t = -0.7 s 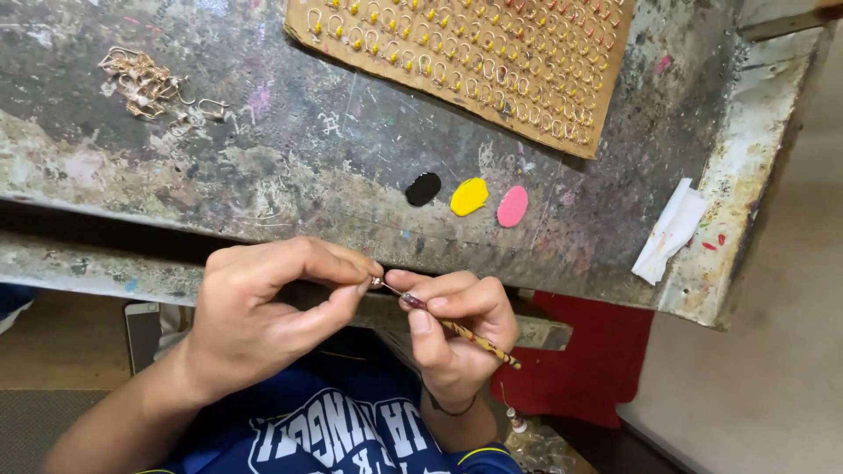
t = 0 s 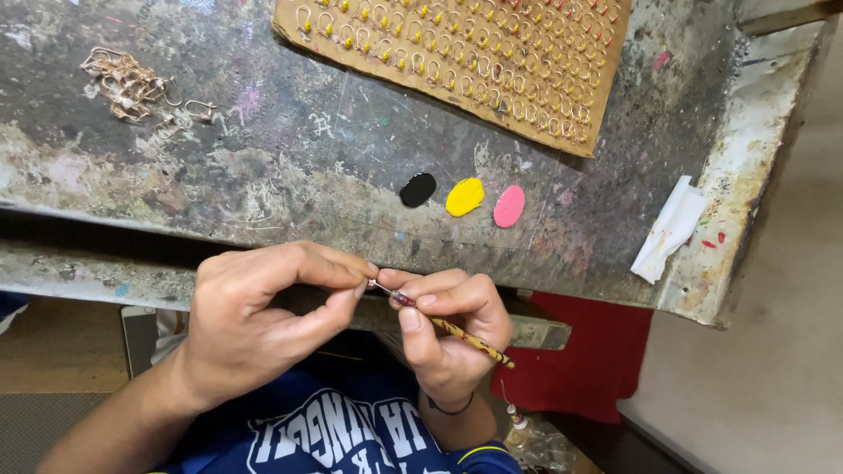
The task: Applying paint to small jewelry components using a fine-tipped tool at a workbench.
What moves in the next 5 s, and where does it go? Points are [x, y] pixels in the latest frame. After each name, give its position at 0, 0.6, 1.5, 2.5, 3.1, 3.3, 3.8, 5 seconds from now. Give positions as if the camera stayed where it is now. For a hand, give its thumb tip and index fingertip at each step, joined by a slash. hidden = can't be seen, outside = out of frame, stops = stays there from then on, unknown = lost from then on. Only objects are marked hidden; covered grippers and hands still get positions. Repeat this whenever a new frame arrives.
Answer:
fine-tipped paint tool with yellow patterned handle: [445, 325] [443, 329] [442, 328] [666, 283] [583, 280] [556, 250] [558, 248] [440, 327]
right hand: [407, 306]/[427, 310] [407, 308]/[426, 311] [406, 309]/[425, 312] [663, 250]/[673, 257] [549, 245]/[557, 246] [522, 218]/[526, 222] [530, 221]/[534, 222] [401, 309]/[427, 312]

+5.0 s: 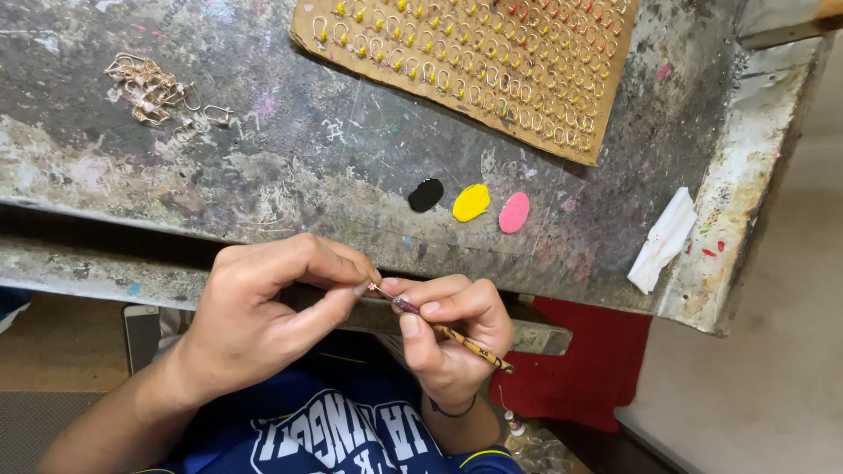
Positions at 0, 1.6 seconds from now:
fine-tipped paint tool with yellow patterned handle: [445, 330] [655, 353]
right hand: [407, 312]/[432, 316] [652, 311]/[662, 311]

